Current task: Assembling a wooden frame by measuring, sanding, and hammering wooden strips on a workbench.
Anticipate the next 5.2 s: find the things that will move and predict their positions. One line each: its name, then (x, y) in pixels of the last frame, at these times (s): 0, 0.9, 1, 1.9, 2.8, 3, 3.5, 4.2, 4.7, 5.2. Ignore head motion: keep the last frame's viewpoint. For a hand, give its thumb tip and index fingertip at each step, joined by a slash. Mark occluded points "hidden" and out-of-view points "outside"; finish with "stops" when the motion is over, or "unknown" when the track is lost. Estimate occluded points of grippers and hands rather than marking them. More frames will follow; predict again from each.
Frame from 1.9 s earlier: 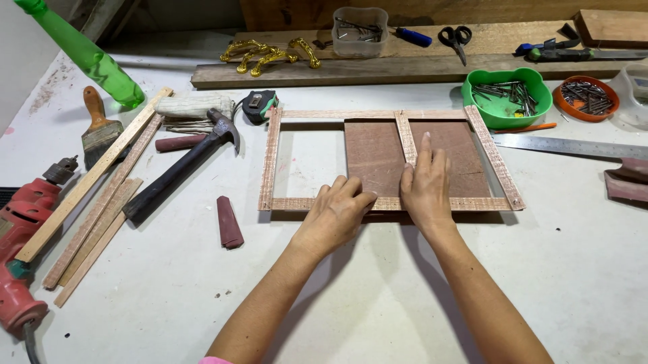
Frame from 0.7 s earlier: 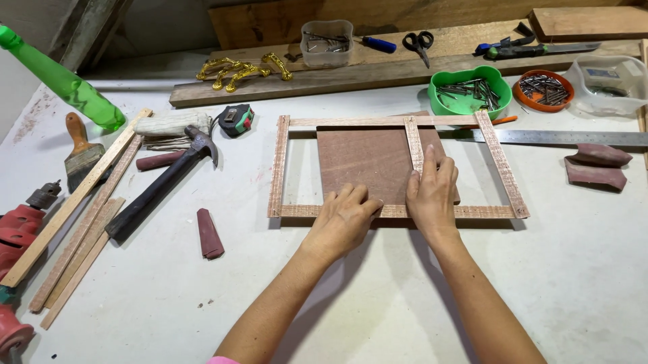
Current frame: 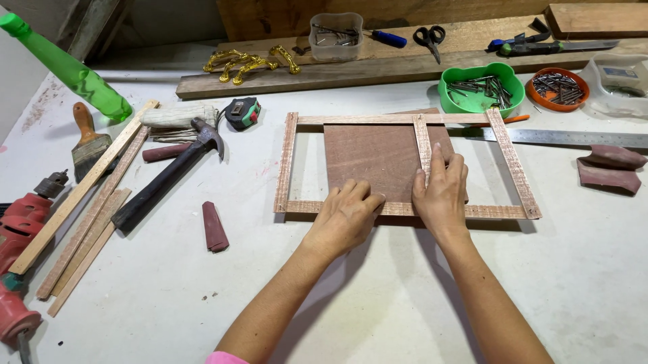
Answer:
steel ruler: (567, 138) (567, 138) (567, 138) (567, 138) (562, 149) (566, 145) (631, 140) (546, 139) (400, 167) (394, 173)
left hand: (377, 208)/(377, 203) (366, 206)/(366, 193) (367, 207)/(369, 194) (480, 203)/(486, 190) (528, 154)/(534, 147) (534, 149)/(541, 143) (581, 145)/(593, 137) (503, 145)/(520, 133) (377, 175)/(386, 161) (369, 177)/(378, 164)
right hand: (422, 173)/(441, 147) (399, 187)/(406, 165) (392, 195)/(397, 172) (507, 208)/(505, 186) (562, 154)/(561, 131) (566, 151)/(561, 133) (625, 146)/(622, 126) (544, 150)/(547, 121) (419, 185)/(402, 152) (421, 185)/(399, 158)

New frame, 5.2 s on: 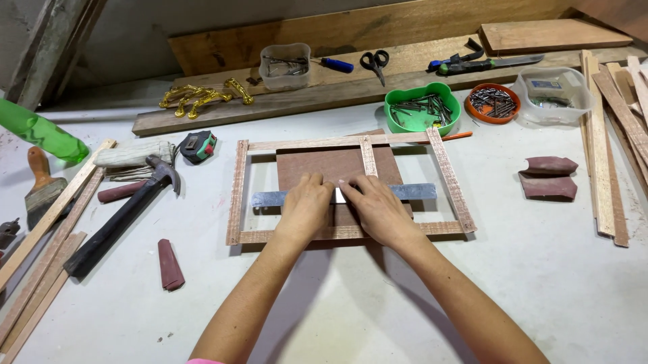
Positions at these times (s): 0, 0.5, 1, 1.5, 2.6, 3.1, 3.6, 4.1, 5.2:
steel ruler: (344, 195) (336, 204) (336, 204) (336, 204) (347, 199) (348, 200) (326, 185) (305, 178) (303, 178)
orange pencil: (452, 138) hidden hidden hidden (308, 192) (305, 189) (284, 177) (266, 169) (261, 163)
left hand: (319, 202)/(327, 189) (439, 151)/(446, 144) (467, 143)/(468, 140) (485, 134)/(489, 129) (324, 208)/(319, 191) (324, 203)/(319, 189) (303, 189)/(299, 177) (282, 181)/(281, 166) (279, 174)/(279, 160)
right hand: (366, 206)/(342, 183) (468, 148)/(462, 133) (492, 153)/(480, 138) (504, 135)/(505, 124) (342, 204)/(338, 186) (342, 205)/(340, 185) (323, 190)/(321, 170) (308, 193)/(306, 164) (307, 197)/(313, 166)

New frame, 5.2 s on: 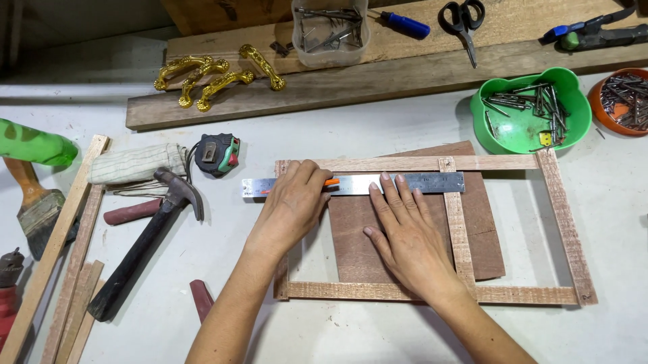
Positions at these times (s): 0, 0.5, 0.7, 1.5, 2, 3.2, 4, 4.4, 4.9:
orange pencil: (304, 186) (308, 183) (310, 183) (307, 180) (321, 150) (320, 166) stops
left hand: (328, 196)/(327, 175) (335, 201)/(337, 174) (336, 199)/(338, 173) (332, 190)/(330, 171) (343, 147)/(338, 152) (338, 165)/(332, 163) stops
right hand: (366, 230)/(374, 184) (363, 227)/(371, 183) (361, 227)/(367, 185) (361, 228)/(367, 183) (364, 230)/(359, 193) stops

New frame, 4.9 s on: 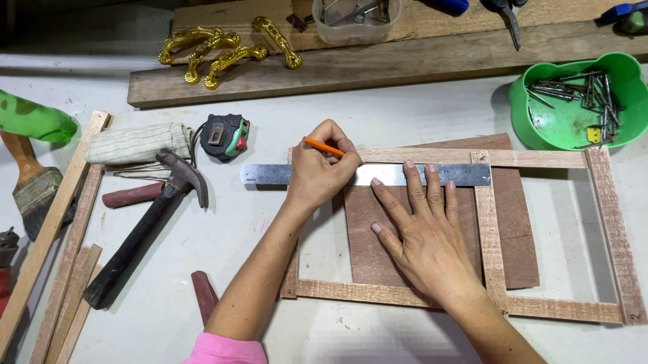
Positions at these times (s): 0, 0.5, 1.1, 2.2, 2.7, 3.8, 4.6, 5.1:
orange pencil: (332, 151) (328, 150) (335, 193) (328, 191) (328, 189) (292, 172) (341, 155) (340, 156)
left hand: (351, 152)/(345, 151) (348, 152)/(345, 149) (338, 196)/(351, 166) (331, 194)/(344, 168) (335, 189)/(346, 166) (307, 153)/(324, 138) (366, 169)/(363, 167) (366, 170)/(363, 167)
right hand: (374, 227)/(376, 183) (373, 227)/(375, 183) (386, 219)/(377, 182) (379, 231)/(393, 184) (377, 231)/(391, 183) (372, 236)/(373, 194) (375, 239)/(377, 197) (375, 239)/(377, 197)

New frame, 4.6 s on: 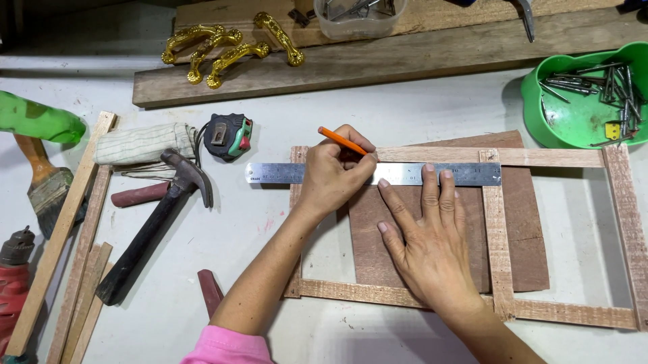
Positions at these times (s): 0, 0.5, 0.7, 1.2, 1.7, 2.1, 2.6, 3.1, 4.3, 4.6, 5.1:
steel ruler: (374, 174) (373, 173) (373, 173) (371, 173) (376, 166) (369, 159) (379, 160) (511, 154) outside outside outside
orange pencil: (346, 143) (345, 144) (344, 143) (345, 143) (359, 207) (351, 219) (377, 258) (548, 283) outside outside outside
left hand: (372, 156)/(369, 154) (371, 157)/(369, 155) (371, 156)/(369, 154) (371, 155)/(368, 154) (352, 192)/(366, 170) (343, 201)/(360, 185) (384, 237)/(395, 215) (555, 260)/(615, 243) outside outside outside
right hand: (381, 226)/(383, 185) (381, 226)/(383, 185) (381, 227)/(382, 186) (381, 226)/(381, 184) (388, 229)/(388, 186) (414, 218)/(420, 177) (460, 235)/(431, 198) outside/(639, 239) outside outside outside

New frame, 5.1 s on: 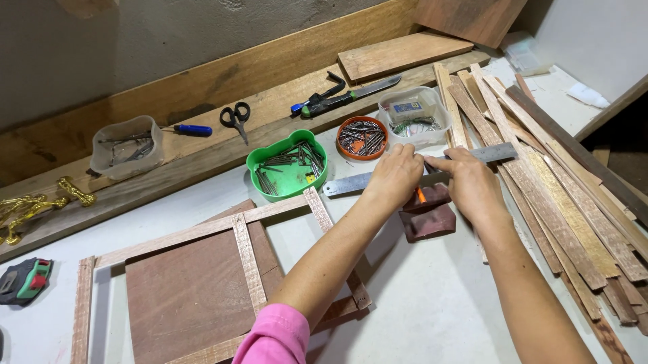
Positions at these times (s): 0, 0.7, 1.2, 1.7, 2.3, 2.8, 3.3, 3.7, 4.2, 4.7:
wooden strip frame: (215, 292) (215, 292) (215, 292) (215, 292) (215, 292) (215, 292) (217, 284) (227, 274) (232, 276) (235, 276)
steel ruler: (421, 170) (420, 165) (401, 159) stops
orange pencil: (417, 188) (398, 183) (290, 199) (183, 219) (168, 213) (166, 221) (126, 245) stops
left hand: (409, 173)/(413, 165) (378, 177)/(383, 163) (281, 199)/(284, 197) (169, 222)/(172, 214) (159, 218)/(163, 212) (151, 220)/(154, 211) (101, 308)/(87, 300) (181, 363)/(166, 340) outside/(182, 358) outside/(176, 341)
right hand: (456, 176)/(429, 157) (422, 175)/(401, 154) (305, 207)/(286, 194) (204, 216)/(184, 210) (181, 211)/(170, 208) (187, 213)/(174, 209) (195, 256)/(199, 237) (246, 281)/(258, 239) (255, 269)/(257, 232) (255, 272)/(268, 229)

